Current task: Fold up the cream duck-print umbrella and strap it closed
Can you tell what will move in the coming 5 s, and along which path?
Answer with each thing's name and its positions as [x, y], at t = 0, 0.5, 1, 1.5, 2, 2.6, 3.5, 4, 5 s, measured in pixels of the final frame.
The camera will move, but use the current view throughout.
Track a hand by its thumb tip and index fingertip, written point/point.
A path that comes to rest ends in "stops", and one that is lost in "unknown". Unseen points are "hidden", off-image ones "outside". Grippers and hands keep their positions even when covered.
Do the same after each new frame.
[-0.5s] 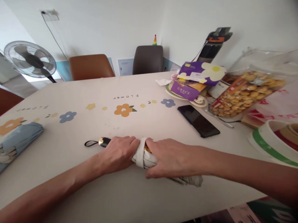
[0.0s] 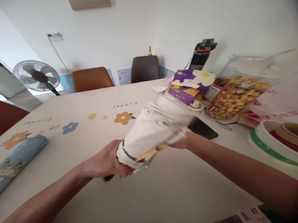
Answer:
cream duck-print umbrella: [144, 139] [126, 131] [125, 130] [131, 135] [132, 133] [133, 136] stops
left hand: [132, 172]/[137, 158] [128, 145]/[130, 143] [128, 144]/[129, 145] [136, 147]/[135, 141] [136, 148]/[136, 142] [138, 148]/[137, 144] [135, 147]/[137, 152] [137, 148]/[139, 149] [140, 152]/[139, 150]
right hand: [150, 144]/[140, 139] [143, 137]/[143, 140] [147, 136]/[149, 139] [145, 138]/[146, 142] [141, 140]/[143, 143] [142, 138]/[144, 143] [139, 144]/[142, 147] [141, 149]/[142, 150] [140, 146]/[142, 151]

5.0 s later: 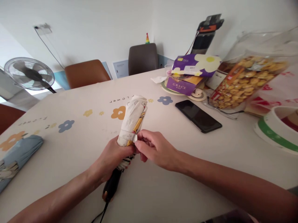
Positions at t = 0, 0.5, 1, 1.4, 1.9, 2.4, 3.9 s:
cream duck-print umbrella: [129, 133] [132, 132] [139, 129] [143, 126] [142, 122] [142, 121] [136, 129]
left hand: [136, 148]/[136, 146] [135, 147]/[132, 142] [125, 146]/[126, 125] [134, 143]/[131, 131] [139, 147]/[133, 154] [138, 147]/[136, 156] [126, 154]/[122, 141]
right hand: [136, 142]/[138, 148] [135, 140]/[139, 147] [134, 143]/[128, 135] [147, 121]/[140, 117] [147, 119]/[140, 118] [147, 121]/[139, 121] [144, 131]/[135, 128]

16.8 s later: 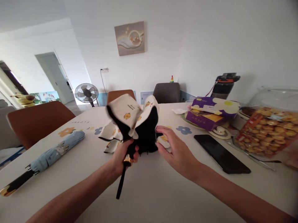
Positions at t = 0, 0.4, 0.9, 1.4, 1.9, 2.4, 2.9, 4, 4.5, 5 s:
cream duck-print umbrella: [134, 129] [137, 138] [138, 137] [138, 137] [139, 137] [141, 138] [141, 140] [138, 142] [137, 144] [136, 144]
left hand: [134, 141]/[135, 147] [141, 150]/[142, 156] [137, 147]/[142, 160] [142, 149]/[144, 155] [140, 146]/[142, 152] [143, 147]/[141, 149] [134, 151]/[136, 158] [136, 155]/[140, 162] [137, 153]/[138, 161] [134, 149]/[135, 163]
right hand: [160, 143]/[156, 131] [149, 140]/[143, 126] [143, 151]/[138, 142] [150, 130]/[145, 129] [149, 147]/[138, 141] [150, 137]/[147, 127] [161, 120]/[163, 127] [145, 119]/[143, 118] [142, 125]/[140, 123] [140, 114]/[140, 111]

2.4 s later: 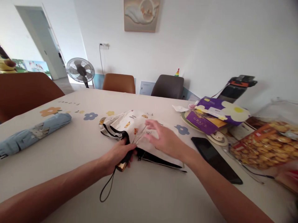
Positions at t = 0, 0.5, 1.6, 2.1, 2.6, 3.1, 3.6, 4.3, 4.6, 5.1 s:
cream duck-print umbrella: [136, 133] [137, 135] [133, 137] [132, 140] [130, 139] [126, 135] [125, 137] [131, 138] stops
left hand: [137, 143]/[135, 145] [126, 146]/[127, 154] [128, 152]/[132, 160] [129, 150]/[129, 158] [127, 145]/[126, 161] [123, 149]/[131, 156] [125, 142]/[125, 155] [124, 149]/[121, 161] stops
right hand: [148, 134]/[146, 122] [164, 116]/[163, 124] [145, 113]/[143, 110] [140, 118]/[139, 116] [141, 106]/[141, 102] [129, 155]/[122, 145] [141, 134]/[137, 127] [159, 117]/[163, 128] [155, 120]/[157, 130] [151, 124]/[147, 127]

